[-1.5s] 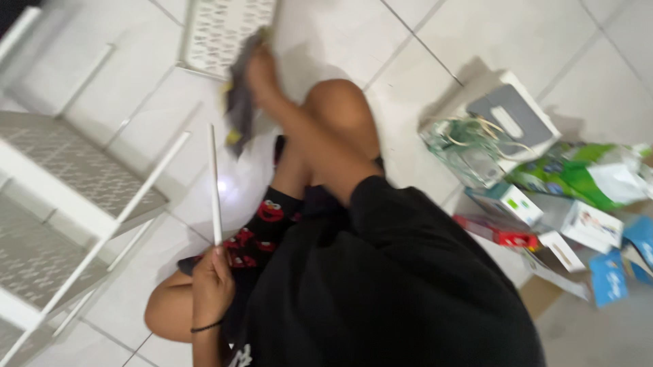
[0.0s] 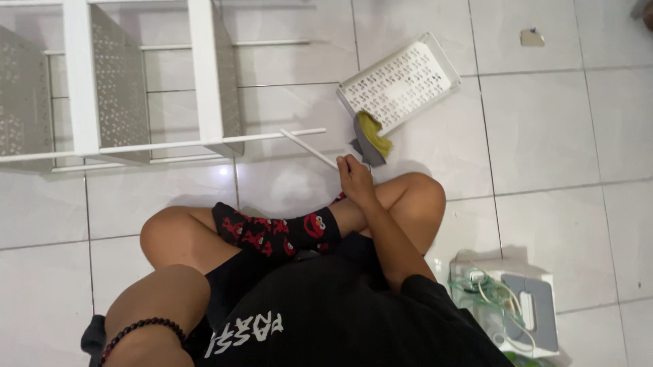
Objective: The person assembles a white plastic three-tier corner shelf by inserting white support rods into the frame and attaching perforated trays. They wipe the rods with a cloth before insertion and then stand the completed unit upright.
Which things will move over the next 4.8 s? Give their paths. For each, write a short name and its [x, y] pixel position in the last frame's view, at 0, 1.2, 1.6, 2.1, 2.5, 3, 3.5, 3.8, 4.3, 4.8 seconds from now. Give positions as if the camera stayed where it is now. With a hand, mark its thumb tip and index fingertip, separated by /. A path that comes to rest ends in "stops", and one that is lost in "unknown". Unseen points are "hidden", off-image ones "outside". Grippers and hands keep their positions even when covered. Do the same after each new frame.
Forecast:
white tiered shelf frame: [110, 87] [100, 77] [88, 78] [94, 91] [82, 91] [73, 97] [78, 98] [80, 101] [78, 103] [64, 106]
white support rod: [318, 155] [374, 122] [367, 120] [361, 119] [355, 120] [334, 126] [277, 138] [275, 136] [273, 130] [274, 128]
left hand: [281, 194]/[278, 193] [223, 144]/[222, 149] [217, 129]/[211, 143] [219, 88]/[212, 110] [206, 61]/[203, 85] [194, 45]/[185, 62] [188, 85]/[182, 65] [186, 86]/[181, 65] [186, 88]/[182, 71] [186, 91]/[175, 70]
right hand: [340, 158]/[344, 166] [372, 152]/[368, 151] [365, 148]/[360, 148] [361, 148]/[356, 147] [356, 148]/[352, 146] [344, 151]/[343, 146] [306, 148]/[306, 137] [301, 143]/[301, 131] [302, 131]/[299, 121] [295, 133]/[305, 123]

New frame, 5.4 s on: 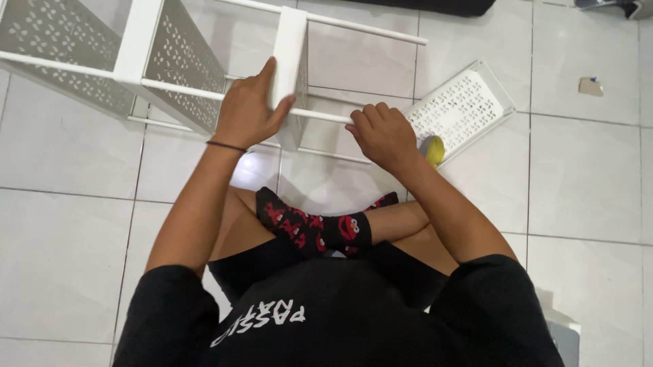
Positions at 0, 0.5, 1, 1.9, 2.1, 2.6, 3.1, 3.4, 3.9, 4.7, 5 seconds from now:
white tiered shelf frame: [175, 63] [176, 69] [180, 63] [186, 74] [185, 79] [182, 85] stops
white perforated tray: [458, 110] [458, 110] [458, 110] [458, 110] [458, 110] [455, 129] [465, 123] [485, 115] [465, 107] [461, 110] [453, 105]
yellow and grey cloth: [432, 152] [432, 152] [432, 152] [432, 152] [432, 152] [432, 152] [432, 152] [432, 152] [432, 152] [392, 171] [397, 185]
left hand: [289, 96]/[268, 59] [292, 133]/[257, 125] [293, 127]/[260, 120] [300, 140]/[304, 118] [306, 140]/[309, 113] [304, 137]/[308, 109] [287, 134]/[282, 100] [290, 128]/[283, 101] [445, 185]/[448, 133] [440, 165]/[451, 158] [433, 165]/[445, 158]
right hand: [347, 127]/[355, 119] [340, 129]/[362, 129] [336, 124]/[354, 118] [442, 156]/[450, 154] [439, 163]/[455, 162] [449, 162]/[457, 169] [462, 157]/[469, 155] [472, 155]/[492, 147] [422, 166]/[449, 159] [396, 191]/[411, 164] [403, 183]/[409, 168]

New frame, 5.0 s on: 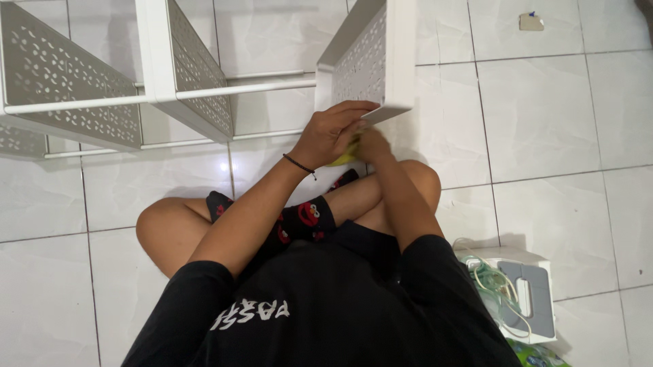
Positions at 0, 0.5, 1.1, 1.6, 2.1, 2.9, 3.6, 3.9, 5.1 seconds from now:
white tiered shelf frame: [63, 82] [63, 82] [63, 82] [107, 115] [113, 119] [108, 84] [129, 96] [128, 99] [126, 101]
white perforated tray: [369, 59] [354, 68] [336, 83] [321, 73] [321, 69] [355, 67] [360, 96] [355, 102] [362, 107]
yellow and grey cloth: [347, 152] [399, 116] stops
left hand: [363, 125]/[372, 115] [353, 129]/[358, 119] [296, 144]/[296, 128] [306, 139]/[309, 137] [311, 139]/[312, 137] [301, 97]/[301, 86] [299, 83]/[303, 79] [300, 85]/[303, 82] [299, 84]/[300, 77]
right hand: [357, 149]/[360, 133] [386, 108]/[396, 74] [345, 84]/[360, 43] [347, 87]/[360, 47] [352, 80]/[371, 46] [380, 102]/[385, 93] [361, 119]/[366, 114] [361, 116]/[366, 112] [353, 108]/[357, 106]

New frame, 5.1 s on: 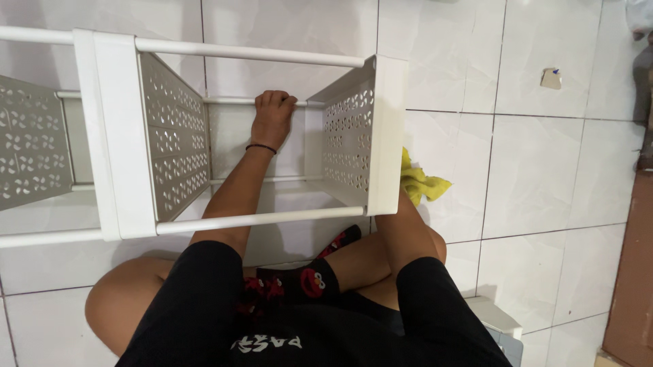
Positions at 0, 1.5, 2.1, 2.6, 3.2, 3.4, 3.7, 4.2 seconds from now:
white tiered shelf frame: [39, 143] outside outside outside outside outside outside outside
white support rod: [262, 219] [262, 219] [267, 185] [265, 184] [262, 194] [259, 192] [257, 207] [257, 207]
white perforated tray: [359, 138] [348, 98] [363, 134] [362, 137] [360, 141] [356, 134] [350, 126] [337, 109]
left hand: [293, 109]/[295, 102] [314, 209]/[316, 201] [333, 181]/[338, 171] [347, 178]/[345, 167] [349, 178]/[340, 173] [345, 181]/[341, 164] [312, 101]/[319, 74] [317, 19]/[310, 11]
right hand: [346, 130]/[350, 126] [378, 164]/[379, 145] [366, 167]/[381, 138] [355, 173]/[383, 140] [357, 175]/[379, 140] [356, 170]/[373, 140] [397, 122]/[405, 92] [372, 27]/outside

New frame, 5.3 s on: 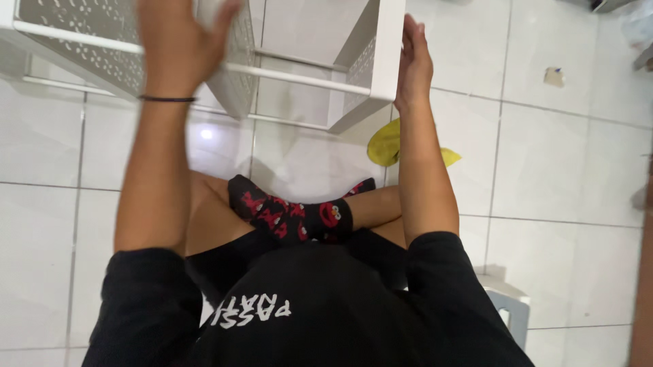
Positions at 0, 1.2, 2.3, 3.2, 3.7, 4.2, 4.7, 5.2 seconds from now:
white tiered shelf frame: [87, 43] [90, 31] [91, 19] [92, 27] [79, 16] [87, 21] [76, 29] [88, 35]
white perforated tray: [371, 59] [373, 72] [383, 80] [378, 84] [368, 84] stops
left hand: [223, 20]/outside [235, 34]/outside [237, 40]/[198, 15] [365, 14]/[354, 13] [363, 19]/outside [215, 31]/[192, 47] [201, 32]/[193, 52] [173, 93]/[161, 89]
right hand: [421, 29]/[402, 16] [413, 62]/[393, 53] [394, 66]/[403, 43] [434, 5]/outside [446, 1]/outside [424, 83]/[415, 55] [425, 90]/[423, 61] [409, 99]/[389, 89]

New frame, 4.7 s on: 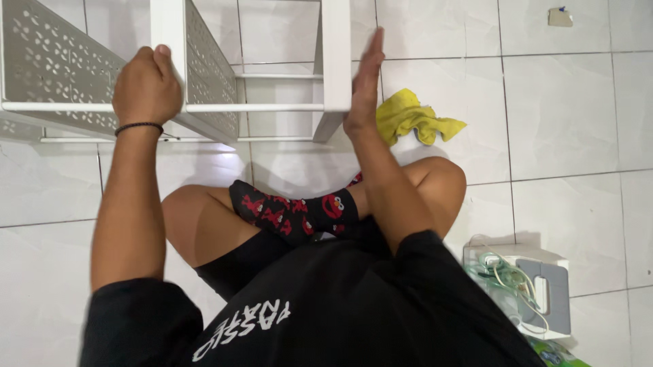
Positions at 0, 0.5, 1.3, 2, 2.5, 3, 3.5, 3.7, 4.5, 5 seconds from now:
white tiered shelf frame: [59, 69] [68, 72] [115, 112] [101, 82] [121, 71] [132, 73] [103, 79] [82, 67] [66, 52] [63, 53]
white perforated tray: [333, 66] [333, 66] [361, 87] [362, 73] [348, 70] [348, 69] [349, 76] [342, 59] [342, 59] [338, 65]
left hand: [167, 49]/[166, 71] [155, 111]/[143, 109] [231, 154]/[230, 147] [235, 152]/[234, 152] [289, 80]/[293, 71] [290, 81]/[294, 73] [288, 80]/[292, 71] [299, 127]/[293, 115] [212, 94]/[167, 22] [210, 95]/[168, 26]
right hand: [390, 58]/[387, 33] [387, 75]/[369, 71] [356, 106]/[343, 106] [372, 46]/[361, 45] [379, 55]/[369, 56] [371, 41]/[363, 42] [358, 103]/[352, 103] [378, 98]/[371, 94] [404, 29]/[387, 2] [364, 38]/[360, 12]

